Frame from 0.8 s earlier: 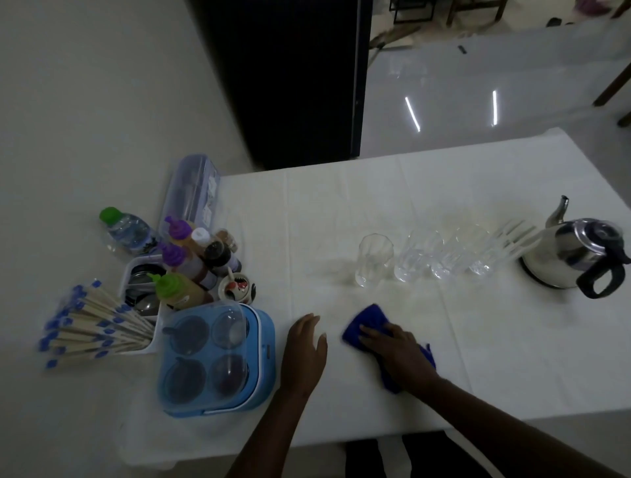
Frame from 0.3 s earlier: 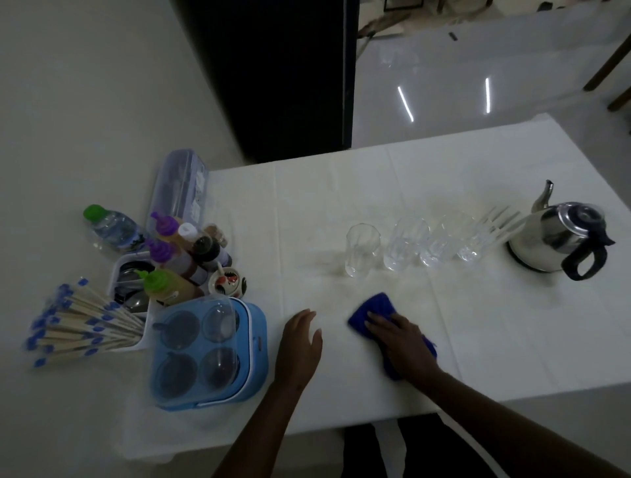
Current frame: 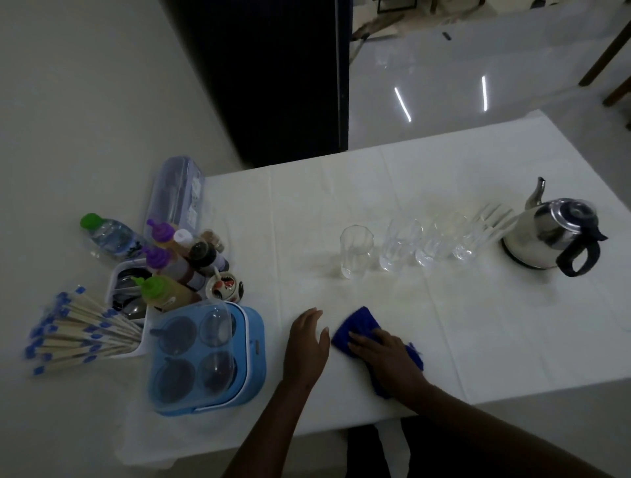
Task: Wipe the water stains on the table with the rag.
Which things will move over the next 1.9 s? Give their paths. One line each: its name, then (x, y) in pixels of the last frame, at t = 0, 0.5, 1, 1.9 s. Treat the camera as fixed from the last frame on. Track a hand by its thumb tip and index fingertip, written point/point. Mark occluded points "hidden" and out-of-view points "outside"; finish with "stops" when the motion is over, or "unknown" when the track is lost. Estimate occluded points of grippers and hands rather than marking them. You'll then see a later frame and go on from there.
blue rag: (369, 343) (389, 339) (443, 326) (514, 303)
left hand: (325, 328)/(320, 311) (345, 329)/(340, 311) (385, 331)/(380, 313) (468, 310)/(457, 294)
right hand: (368, 362)/(350, 343) (385, 363)/(367, 337) (443, 351)/(425, 321) (516, 330)/(499, 296)

